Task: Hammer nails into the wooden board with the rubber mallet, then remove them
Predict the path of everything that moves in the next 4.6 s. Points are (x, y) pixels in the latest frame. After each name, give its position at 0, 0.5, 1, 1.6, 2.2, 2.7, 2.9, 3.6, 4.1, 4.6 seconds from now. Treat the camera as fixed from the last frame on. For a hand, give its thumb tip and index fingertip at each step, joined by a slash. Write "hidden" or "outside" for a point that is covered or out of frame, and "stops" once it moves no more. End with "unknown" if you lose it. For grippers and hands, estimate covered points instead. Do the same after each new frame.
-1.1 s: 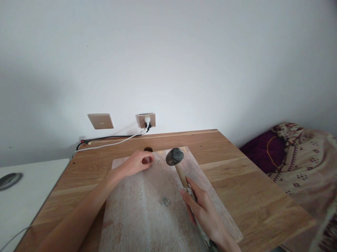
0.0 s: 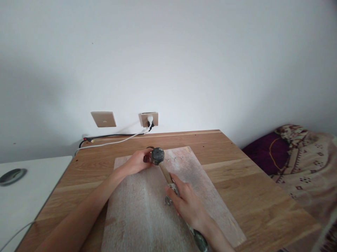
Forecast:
black rubber mallet with white handle: (173, 189) (178, 189) (199, 195) (192, 199) (196, 200) (192, 198) (190, 198) (181, 193) (167, 189) (168, 190)
bunch of small metal nails: (168, 201) (168, 201) (166, 191) (164, 182) (166, 170) (163, 170) (163, 170) (163, 170) hidden hidden
left hand: (154, 164)/(156, 157) (151, 163)/(156, 156) (169, 207)/(171, 206) (160, 184)/(167, 182) (158, 174)/(166, 174) (147, 163)/(150, 164) (146, 163)/(148, 165) (146, 164)/(148, 165) (146, 165)/(150, 156) (144, 165)/(149, 156)
right hand: (167, 186)/(164, 178) (169, 188)/(168, 179) (192, 192)/(191, 183) (186, 198)/(186, 188) (190, 200)/(190, 189) (187, 199)/(188, 187) (183, 197)/(184, 185) (174, 191)/(172, 182) (160, 188)/(157, 179) (162, 189)/(160, 177)

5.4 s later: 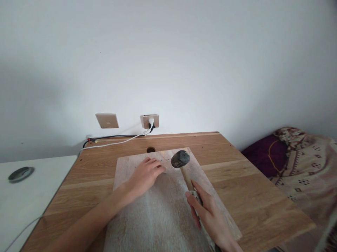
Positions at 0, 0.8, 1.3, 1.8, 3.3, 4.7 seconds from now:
black rubber mallet with white handle: (192, 193) (173, 190) (160, 189) (177, 188) (152, 191) (191, 201)
left hand: (159, 171)/(163, 173) (143, 165)/(145, 164) (142, 166)/(145, 159) (153, 171)/(157, 168) (134, 168)/(136, 164) (133, 167)/(137, 159)
right hand: (186, 191)/(185, 184) (165, 189)/(164, 182) (153, 187)/(152, 178) (169, 186)/(168, 178) (146, 190)/(143, 182) (189, 193)/(184, 199)

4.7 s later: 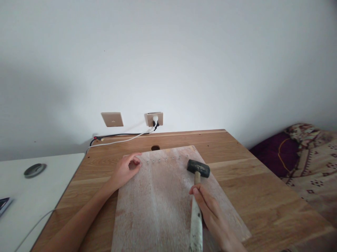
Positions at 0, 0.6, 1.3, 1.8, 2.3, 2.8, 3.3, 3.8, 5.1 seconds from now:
black rubber mallet with white handle: (197, 199) (185, 202) (199, 188) stops
pale wooden board: (170, 195) (170, 195) (175, 195) (225, 178) (227, 178) (188, 182) (181, 182) stops
left hand: (139, 165)/(142, 157) (139, 165)/(142, 156) (134, 228)/(138, 205) (196, 211)/(200, 195) (216, 237)/(212, 208) (160, 236)/(174, 210) (155, 143)/(155, 146) (152, 154)/(156, 157) (161, 151)/(162, 156)
right hand: (195, 190)/(190, 196) (183, 198)/(180, 194) (217, 213)/(215, 194) unknown

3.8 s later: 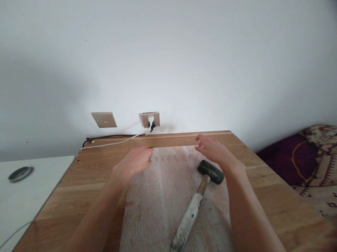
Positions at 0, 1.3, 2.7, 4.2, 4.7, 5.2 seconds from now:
left hand: (146, 159)/(150, 162) (156, 156)/(157, 161) (163, 158)/(164, 161) (168, 158)/(169, 159) (168, 157)/(167, 162) unknown
right hand: (198, 146)/(197, 142) (186, 156)/(186, 152) (180, 155)/(177, 157) (183, 152)/(177, 154) (176, 156)/(172, 161) (177, 158)/(173, 161)

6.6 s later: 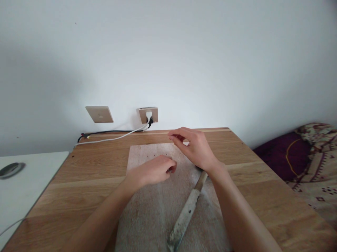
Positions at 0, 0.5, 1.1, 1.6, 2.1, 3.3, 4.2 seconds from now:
left hand: (166, 172)/(171, 177) (167, 168)/(172, 174) (167, 167)/(171, 175) (167, 167)/(172, 173) (167, 165)/(171, 170) (165, 159)/(167, 161) (147, 210)/(151, 207)
right hand: (172, 137)/(167, 138) (172, 137)/(166, 139) (172, 138)/(167, 139) (171, 138)/(166, 139) (171, 138)/(166, 138) (172, 138)/(167, 139) (202, 131)/(198, 125)

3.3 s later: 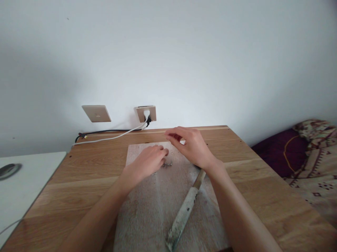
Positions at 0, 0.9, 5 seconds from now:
pale wooden board: (171, 188) (171, 188) (155, 205)
left hand: (163, 158)/(165, 159) (145, 208)/(149, 206) unknown
right hand: (169, 137)/(164, 138) (199, 129)/(194, 123) outside/(214, 228)

